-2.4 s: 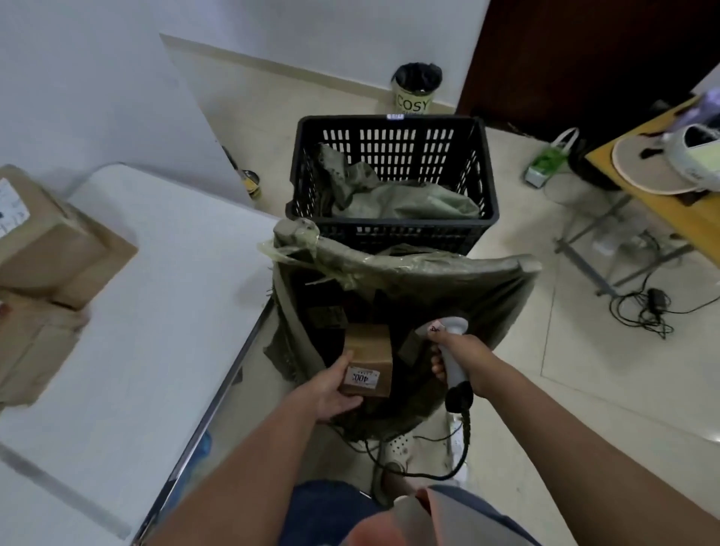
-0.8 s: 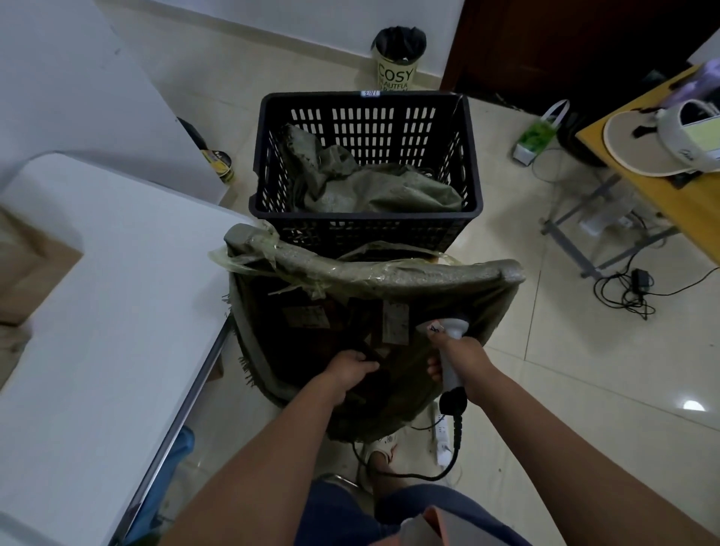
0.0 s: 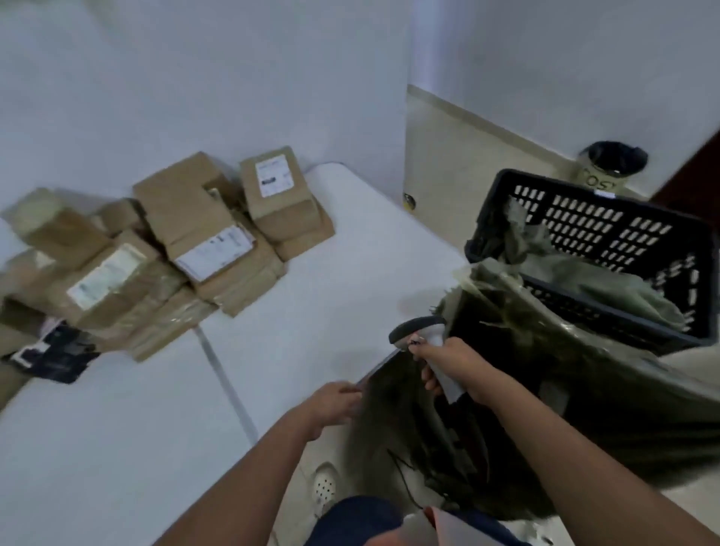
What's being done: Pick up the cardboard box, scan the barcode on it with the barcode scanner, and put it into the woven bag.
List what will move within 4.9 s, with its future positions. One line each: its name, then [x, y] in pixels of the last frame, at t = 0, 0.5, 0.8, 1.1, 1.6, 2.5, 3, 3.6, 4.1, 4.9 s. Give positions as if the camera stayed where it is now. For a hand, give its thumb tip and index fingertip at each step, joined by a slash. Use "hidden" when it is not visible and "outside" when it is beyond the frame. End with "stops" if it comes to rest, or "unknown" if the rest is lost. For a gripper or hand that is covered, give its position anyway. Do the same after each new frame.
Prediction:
handheld barcode scanner: [430, 349] [128, 303] outside outside outside [117, 250] [309, 285] [334, 319] [308, 302] [285, 270]
cardboard box marked 4-3-4: hidden outside outside outside outside outside [236, 340] [263, 335] [282, 325] [294, 320]
left hand: [360, 395]/[363, 394] [125, 401]/[135, 397] [10, 381]/[11, 373] outside [10, 307]/outside outside [193, 343]/[238, 356] [240, 337]/[224, 338] [259, 337]/[244, 304] [299, 340]/[288, 332]
right hand: [410, 345]/[417, 364] [102, 315]/[121, 326] outside/[3, 304] outside outside [83, 248]/[102, 266] [285, 280]/[295, 295] [312, 316]/[322, 330] [283, 299]/[300, 314] [262, 273]/[282, 286]

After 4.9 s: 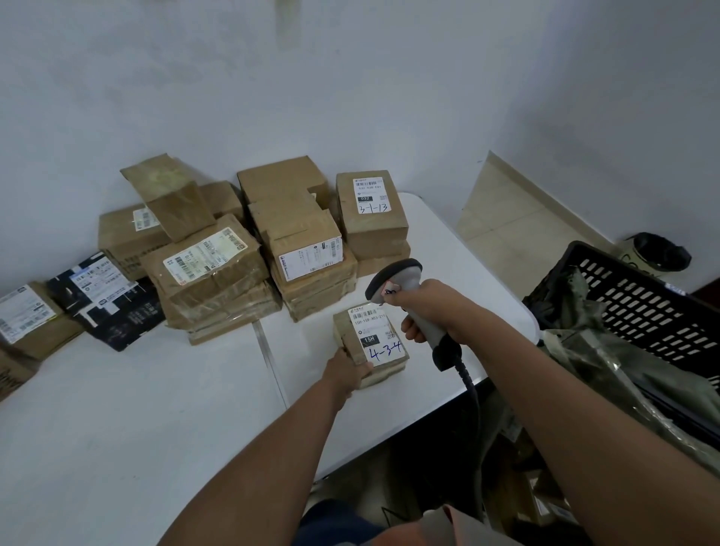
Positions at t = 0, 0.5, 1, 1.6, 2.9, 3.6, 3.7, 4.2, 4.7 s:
handheld barcode scanner: [408, 297] [413, 296] [413, 291] [451, 327] [666, 516] [653, 534] [649, 530] [614, 522] [604, 509]
cardboard box marked 4-3-4: [370, 342] [370, 342] [370, 342] [376, 347] [551, 516] [469, 446] [489, 447] [512, 443] [492, 433]
left hand: [371, 364]/[355, 351] [373, 362]/[354, 352] [372, 362]/[350, 351] [363, 352]/[339, 326] [589, 489]/[573, 505] [493, 413]/[432, 411] [514, 407]/[453, 414] [521, 441]/[508, 436] [490, 444]/[469, 445]
right hand: [384, 294]/[401, 312] [390, 292]/[405, 312] [391, 286]/[405, 307] [431, 319]/[442, 341] [643, 491]/[640, 517] [635, 504]/[629, 530] [630, 501]/[627, 527] [600, 496]/[592, 518] [588, 482]/[580, 502]

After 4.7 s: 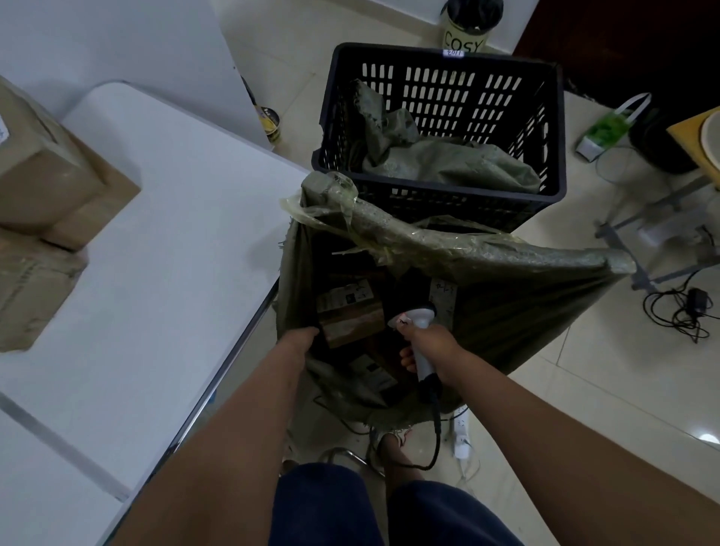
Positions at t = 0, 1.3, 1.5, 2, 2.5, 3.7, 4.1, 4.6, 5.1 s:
handheld barcode scanner: [419, 335] [378, 342] [365, 330] [149, 287] outside outside outside [12, 279] [175, 315]
small taped cardboard box with large white label: outside outside outside outside outside outside outside outside [136, 347]
green woven bag: [428, 306] [406, 349] [417, 341] [434, 311] stops
left hand: [319, 334]/[308, 343] [244, 358]/[235, 377] [255, 362]/[254, 375] [98, 363]/[119, 365] outside outside outside outside [69, 341]/[80, 336]
right hand: [397, 322]/[402, 340] [355, 334]/[363, 353] [339, 322]/[347, 344] [113, 295]/[146, 304] outside outside outside outside/[3, 299] [144, 330]/[175, 331]

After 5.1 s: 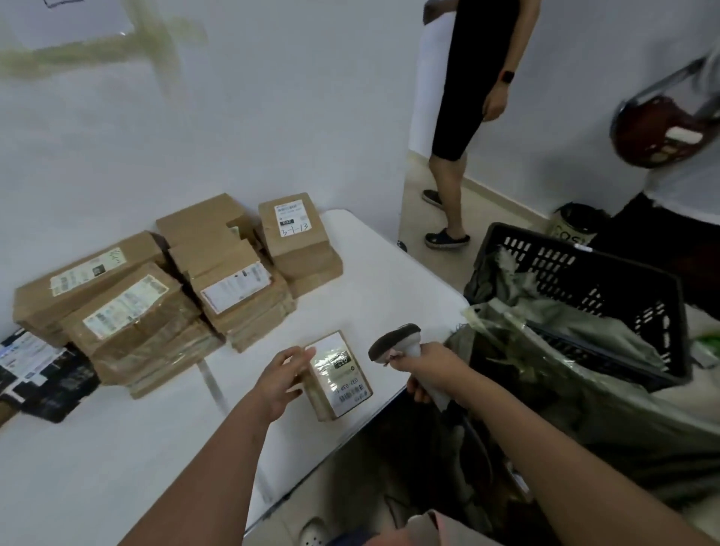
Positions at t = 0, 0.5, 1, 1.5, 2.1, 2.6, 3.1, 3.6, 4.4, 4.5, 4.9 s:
handheld barcode scanner: [408, 357] [391, 349] [385, 337] [390, 337] [567, 460] [647, 510] [668, 509] [630, 485] [271, 323] [231, 313] [169, 289]
small taped cardboard box with large white label: [335, 375] [332, 357] [327, 349] [330, 349] [431, 441] [518, 457] [535, 438] [535, 438] hidden hidden hidden
medium taped cardboard box with long barcode label: [130, 320] [130, 320] [130, 320] [130, 320] [130, 320] [130, 320] [130, 320] [130, 320] [130, 320] [130, 320] [146, 315]
left hand: [317, 352]/[310, 353] [313, 334]/[305, 335] [306, 326]/[301, 330] [310, 324]/[305, 328] [424, 402]/[416, 419] [530, 455]/[508, 480] [564, 463]/[537, 463] [514, 446]/[505, 448] [209, 384]/[213, 385] [159, 382]/[167, 377] [101, 337]/[75, 314]
right hand: [392, 359]/[399, 368] [375, 352]/[387, 363] [371, 346]/[384, 353] [377, 344]/[389, 353] [544, 437]/[540, 458] [625, 478]/[628, 502] [646, 479]/[645, 500] [612, 461]/[608, 479] [251, 327]/[260, 337] [212, 319]/[221, 331] [147, 287]/[159, 306]

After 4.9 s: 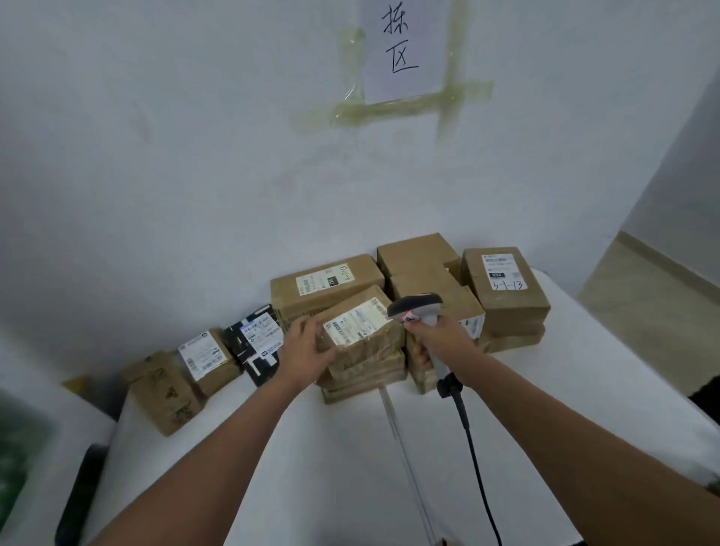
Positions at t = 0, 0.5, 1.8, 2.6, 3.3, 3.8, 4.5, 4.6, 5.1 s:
handheld barcode scanner: [425, 326] [429, 322] [624, 476] [614, 461] [623, 458] [625, 456] [647, 526] [633, 530] outside
medium taped cardboard box with long barcode label: [358, 331] [361, 336] [528, 484] [545, 490] [550, 487] [553, 487] [545, 488] [540, 486] [689, 510]
left hand: [342, 347]/[323, 318] [351, 363]/[334, 307] [483, 458]/[495, 411] [551, 513]/[534, 499] [551, 509]/[517, 486] [553, 507]/[513, 481] [531, 511]/[512, 488] [527, 511]/[510, 488] [654, 536]/[614, 487]
right hand: [406, 319]/[413, 341] [411, 316]/[417, 336] [596, 465]/[602, 486] [587, 454]/[600, 484] [597, 453]/[611, 479] [598, 450]/[614, 476] [614, 518]/[620, 518] [599, 524]/[601, 521] outside

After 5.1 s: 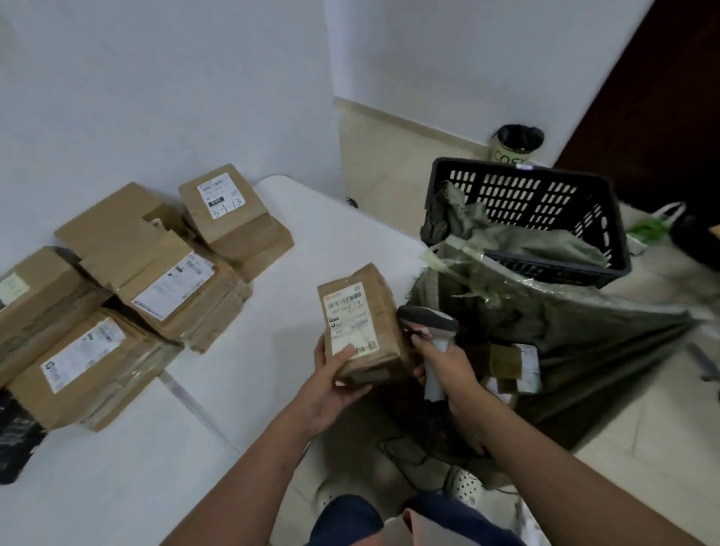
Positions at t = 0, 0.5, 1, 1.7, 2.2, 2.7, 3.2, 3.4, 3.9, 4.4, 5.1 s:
handheld barcode scanner: [433, 343] [606, 373] [593, 369] [548, 378] [494, 374] [478, 399] [476, 407] [471, 400] [480, 366] [339, 309] [221, 273]
medium taped cardboard box with long barcode label: [362, 324] [539, 393] [458, 368] [477, 372] [458, 445] [458, 445] [458, 445] [458, 445] [458, 445] hidden hidden
green woven bag: [534, 360] [534, 360] [534, 360] [534, 360] [537, 351] [534, 354] [535, 366] [535, 369] [529, 365] [491, 362] [491, 362]
left hand: [358, 354]/[341, 333] [509, 386]/[490, 380] [428, 362]/[432, 375] [446, 363]/[446, 386] [415, 383]/[413, 396] [406, 408]/[392, 408] [365, 410]/[360, 410] [367, 407]/[365, 408] [386, 405]/[395, 409] [275, 364]/[288, 364] [139, 286]/[108, 256]
right hand: [413, 338]/[414, 346] [588, 350]/[583, 368] [576, 359]/[575, 369] [529, 366]/[527, 373] [480, 358]/[475, 366] [466, 387]/[468, 394] [459, 385]/[463, 397] [456, 382]/[461, 396] [465, 354]/[462, 364] [320, 309]/[326, 319] [195, 274]/[212, 285]

